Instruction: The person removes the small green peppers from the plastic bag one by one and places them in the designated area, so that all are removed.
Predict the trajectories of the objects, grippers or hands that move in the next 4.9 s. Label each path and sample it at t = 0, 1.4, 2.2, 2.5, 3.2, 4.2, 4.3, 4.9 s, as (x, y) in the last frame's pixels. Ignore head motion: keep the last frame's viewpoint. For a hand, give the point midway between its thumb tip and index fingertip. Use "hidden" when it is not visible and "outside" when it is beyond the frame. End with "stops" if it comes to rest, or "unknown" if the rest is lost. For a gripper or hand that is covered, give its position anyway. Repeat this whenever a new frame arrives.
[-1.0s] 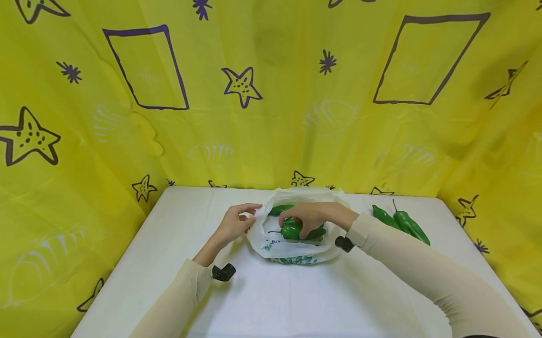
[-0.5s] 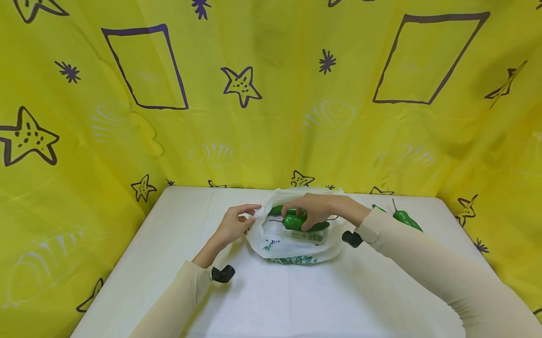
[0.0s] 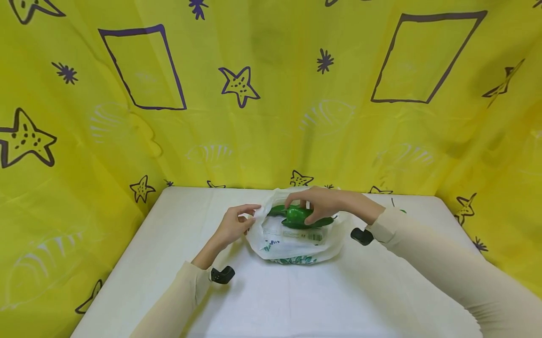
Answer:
plump green pepper: (307, 216) (342, 202) (378, 219) (387, 232) (407, 261) (415, 283) stops
right hand: (300, 218) (338, 198) (372, 211) (385, 222) (405, 246) (413, 268) stops

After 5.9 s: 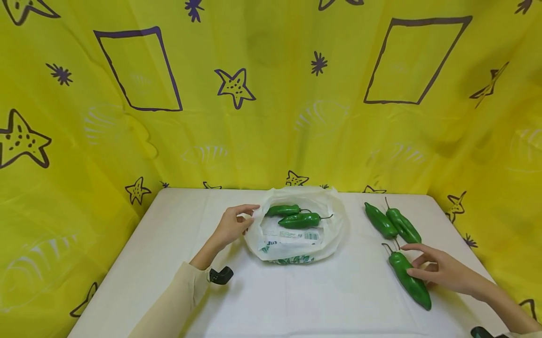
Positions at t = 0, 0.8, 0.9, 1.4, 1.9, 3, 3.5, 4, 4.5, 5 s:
right hand: (411, 262) (411, 251) (411, 248) (402, 232) (388, 222) (341, 205) (317, 203) (301, 204) (295, 210) (299, 217)

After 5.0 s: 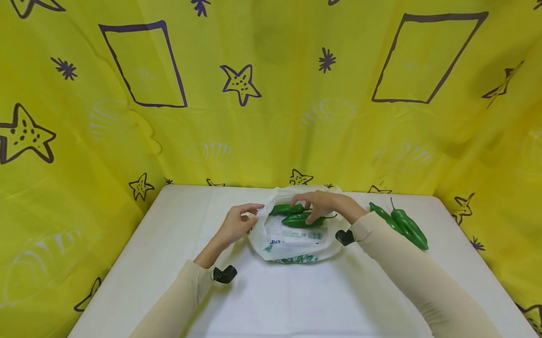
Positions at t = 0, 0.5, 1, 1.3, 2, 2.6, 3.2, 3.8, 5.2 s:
green pepper with long stem: (303, 221) (302, 222) (301, 223) (300, 223) (299, 223) (299, 218) (302, 211) (314, 199) (401, 223)
right hand: (303, 216) (305, 221) (305, 222) (304, 222) (302, 222) (303, 219) (306, 211) (322, 202) (404, 225)

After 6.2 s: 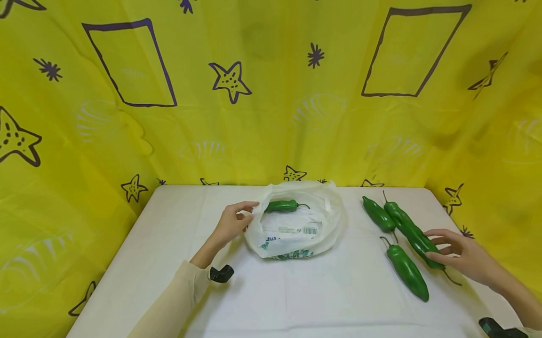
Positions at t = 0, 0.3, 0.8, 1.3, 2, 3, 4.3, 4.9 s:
green pepper with long stem: (425, 248) (429, 255) (431, 260) stops
right hand: (431, 247) (434, 253) (437, 258) (438, 259) (439, 259) (436, 246) (414, 224) (396, 212)

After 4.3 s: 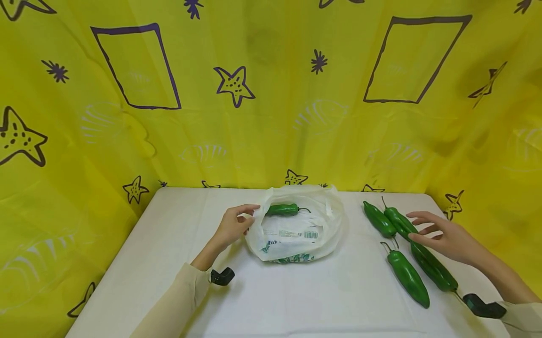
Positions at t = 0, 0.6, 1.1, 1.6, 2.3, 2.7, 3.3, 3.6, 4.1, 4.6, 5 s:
right hand: (415, 228) (397, 217) (381, 209) (358, 199) (318, 195) (302, 200) (288, 209) (285, 210) (284, 211) stops

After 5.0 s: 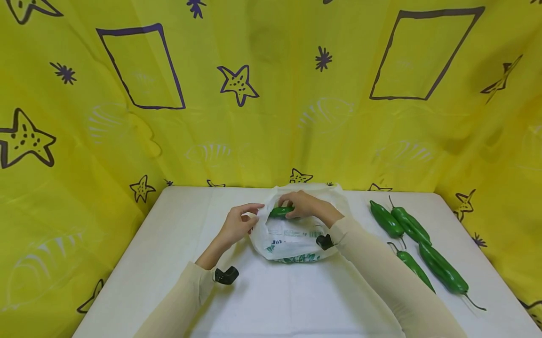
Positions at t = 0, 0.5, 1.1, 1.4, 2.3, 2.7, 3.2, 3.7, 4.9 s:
slender green pepper: (283, 211) (283, 212) (284, 211) (285, 211) (290, 211) (293, 208) (295, 203) (301, 198) (347, 192)
right hand: (286, 214) (285, 214) (289, 213) (291, 213) (295, 213) (298, 211) (300, 207) (307, 201) (354, 195)

